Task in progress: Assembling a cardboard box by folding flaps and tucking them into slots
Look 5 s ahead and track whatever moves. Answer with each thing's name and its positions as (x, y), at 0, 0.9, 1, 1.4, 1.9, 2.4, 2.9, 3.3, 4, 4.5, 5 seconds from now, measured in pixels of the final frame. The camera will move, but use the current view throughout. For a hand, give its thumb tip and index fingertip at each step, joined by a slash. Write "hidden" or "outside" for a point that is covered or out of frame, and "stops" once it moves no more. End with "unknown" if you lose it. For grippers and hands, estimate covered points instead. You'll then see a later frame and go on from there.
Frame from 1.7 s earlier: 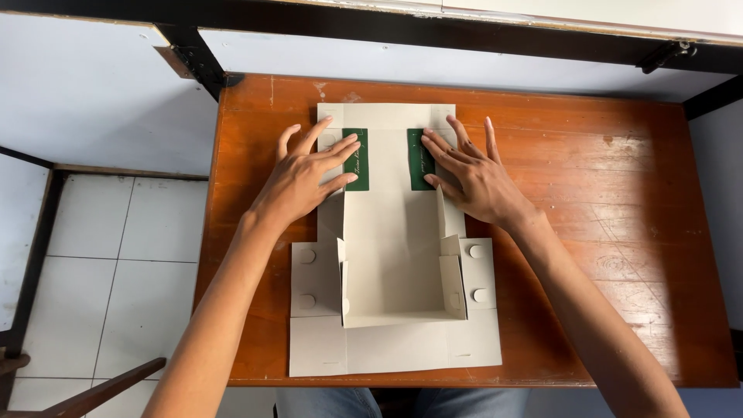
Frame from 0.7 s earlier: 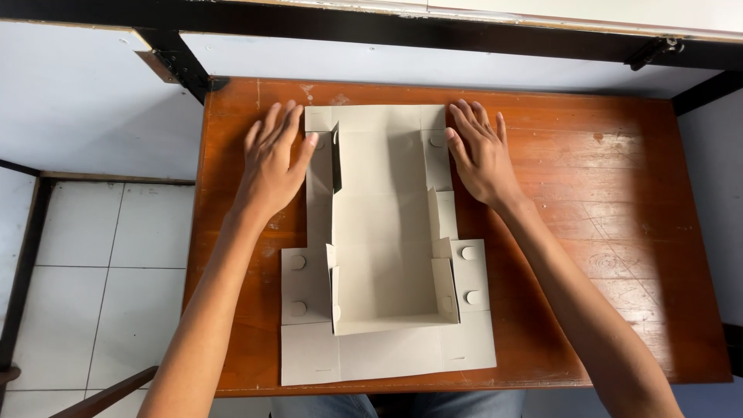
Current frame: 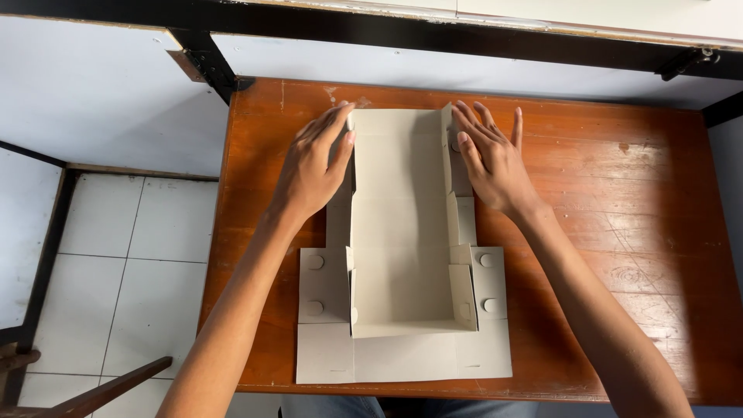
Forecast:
green printed cardboard box with lid: (405, 226) (404, 227) (405, 226) (405, 226) (406, 230) (412, 238) (411, 241) (417, 254) (416, 258) (423, 250) (425, 253)
left hand: (354, 134)/(354, 103) (368, 124)/(369, 105) (369, 128)/(368, 104) (382, 150)/(369, 107) (366, 265)/(348, 230) (354, 271)/(368, 249) (350, 269)/(354, 228) (360, 255)/(344, 225) (483, 334)/(478, 261) (480, 328)/(490, 276) (466, 297)/(472, 268)
right hand: (461, 135)/(452, 111) (439, 115)/(423, 119) (441, 116)/(424, 114) (446, 123)/(431, 106) (455, 207)/(463, 220) (450, 224)/(461, 231) (470, 206)/(460, 234) (468, 261)/(474, 248) (479, 270)/(469, 254) (493, 267)/(486, 277) (486, 268)/(477, 280)

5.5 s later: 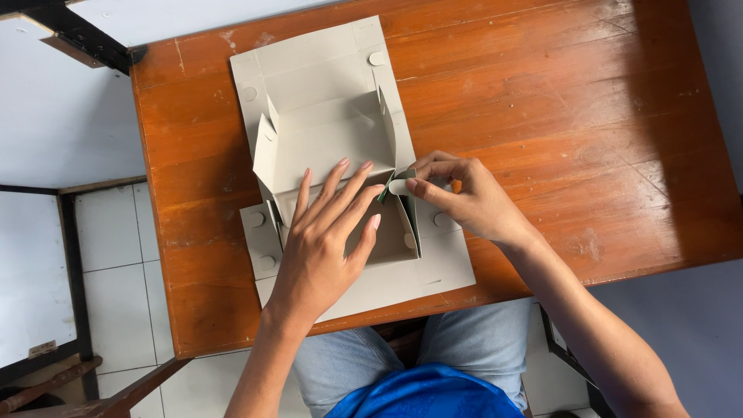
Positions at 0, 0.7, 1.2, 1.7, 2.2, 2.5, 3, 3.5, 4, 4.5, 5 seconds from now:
green printed cardboard box with lid: (336, 178) (337, 178) (339, 182) (339, 177) (338, 180) (345, 188) (340, 194) (330, 186) (327, 187) (311, 203) (313, 201)
left hand: (376, 216)/(382, 187) (388, 229)/(393, 199) (386, 229)/(391, 204) (401, 239)/(396, 197) (402, 241)/(405, 200) (304, 235)/(318, 221) (287, 231)/(288, 231) (262, 220)/(277, 227) (266, 223)/(277, 230) (260, 241)/(270, 246) (285, 252)/(270, 236)
right hand: (408, 184)/(402, 194) (404, 189)/(412, 191) (407, 203)/(430, 210) (421, 200)/(420, 196) (399, 199)/(410, 190) (410, 187)/(432, 211) (362, 195)/(373, 187) (279, 222)/(278, 203) (284, 221)/(290, 210) (279, 228)/(284, 221) (282, 237)/(289, 224)

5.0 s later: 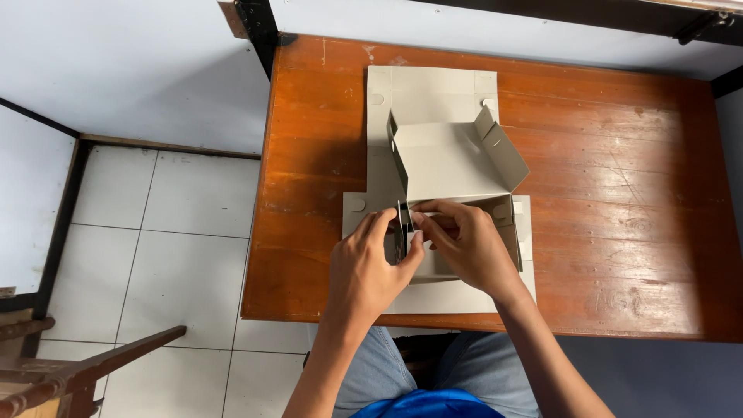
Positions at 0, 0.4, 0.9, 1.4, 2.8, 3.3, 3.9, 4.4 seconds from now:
green printed cardboard box with lid: (456, 195) (453, 195) (462, 213) (462, 214) (469, 223) (475, 221) (466, 215) (474, 205)
left hand: (419, 232)/(397, 217) (402, 237)/(397, 229) (410, 228)/(399, 235) (410, 223)/(395, 241) (410, 267)/(395, 293) (438, 260)/(400, 281) (424, 145)/(400, 134) (418, 171)/(416, 100)
right hand: (417, 219)/(413, 212) (420, 223)/(413, 222) (512, 222)/(534, 238) (510, 227)/(527, 252) (517, 270)/(547, 301) (520, 250)/(543, 282) (540, 139)/(516, 157) (547, 155)/(541, 116)

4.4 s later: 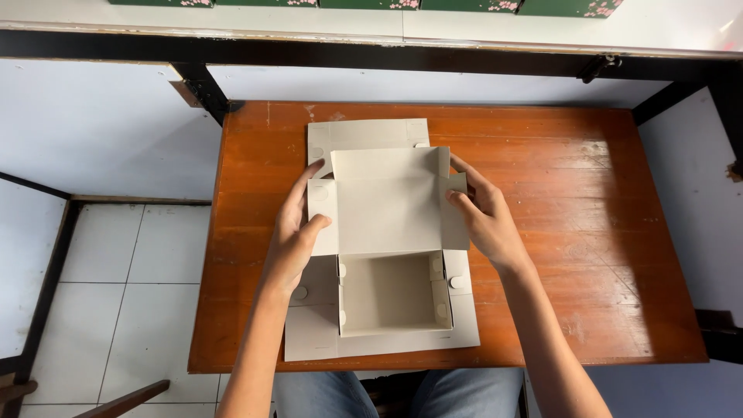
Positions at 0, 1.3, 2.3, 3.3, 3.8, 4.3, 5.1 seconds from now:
green printed cardboard box with lid: (390, 246) (399, 256) (403, 247) (393, 246) (388, 256) (382, 266) (364, 276)
left hand: (328, 220)/(324, 157) (357, 214)/(381, 201) (442, 220)/(442, 214) (458, 231)/(446, 218) (452, 270)/(447, 217) (321, 243)/(278, 211) (310, 253)/(302, 233)
right hand: (455, 194)/(450, 159) (466, 218)/(460, 210) (466, 219)/(454, 211) (459, 217)/(448, 212) (455, 237)/(452, 213) (463, 219)/(457, 215) (427, 270)/(452, 281)

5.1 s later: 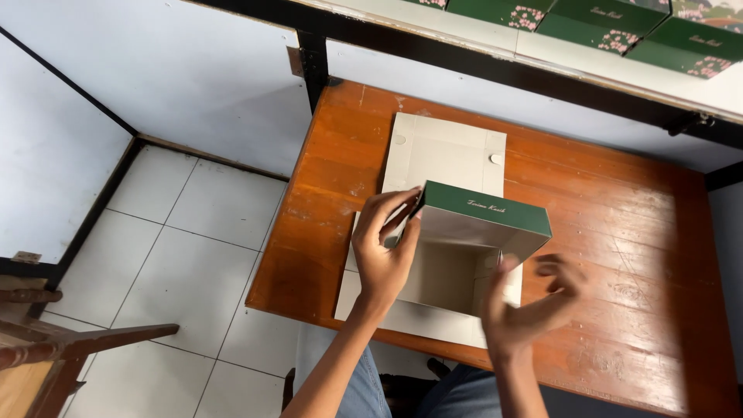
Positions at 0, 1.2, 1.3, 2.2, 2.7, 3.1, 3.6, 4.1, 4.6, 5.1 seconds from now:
green printed cardboard box with lid: (464, 244) (460, 218) (462, 221) (474, 218) (473, 225) (474, 228) (478, 237) (473, 258) (471, 258) (473, 239)
left hand: (415, 213)/(416, 192) (414, 209)/(413, 204) (415, 211)/(413, 203) (418, 208)/(413, 193) (419, 195)/(411, 193) (418, 202)/(418, 212) (419, 211)/(418, 214) (407, 266)/(430, 231) (415, 249)/(416, 214) (421, 214)/(420, 195)
right hand: (516, 255)/(541, 269) (431, 219)/(426, 210) (428, 217)/(425, 211) (433, 202)/(425, 207) (429, 206)/(425, 202) (431, 210)/(424, 211) (538, 249)/(573, 222) (515, 298)/(530, 269) (508, 289)/(553, 255) (533, 246)/(547, 208)

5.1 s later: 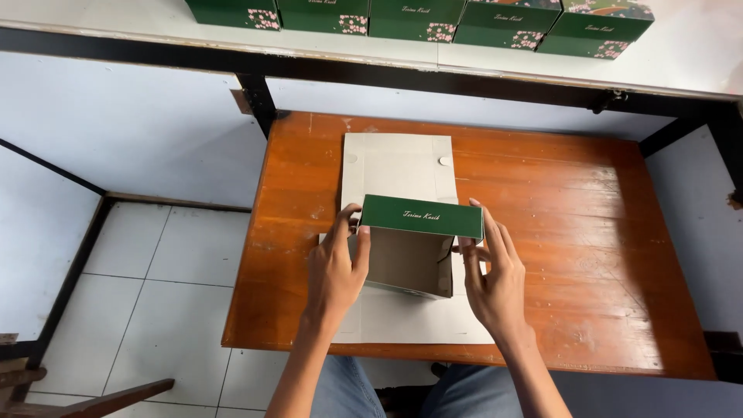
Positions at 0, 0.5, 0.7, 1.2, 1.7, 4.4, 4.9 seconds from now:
green printed cardboard box with lid: (414, 240) (416, 234) (420, 241) (414, 251) (414, 261) outside hidden
left hand: (364, 226)/(362, 208) (357, 217)/(363, 206) (357, 228)/(366, 213) (350, 272)/(366, 224) (380, 276)/(365, 233) (344, 329)/(346, 315) (346, 322)/(330, 291)
right hand: (468, 238)/(474, 201) (481, 230)/(482, 195) (481, 241)/(480, 201) (464, 281)/(451, 231) (449, 282)/(462, 237) outside (521, 314)/(524, 286)

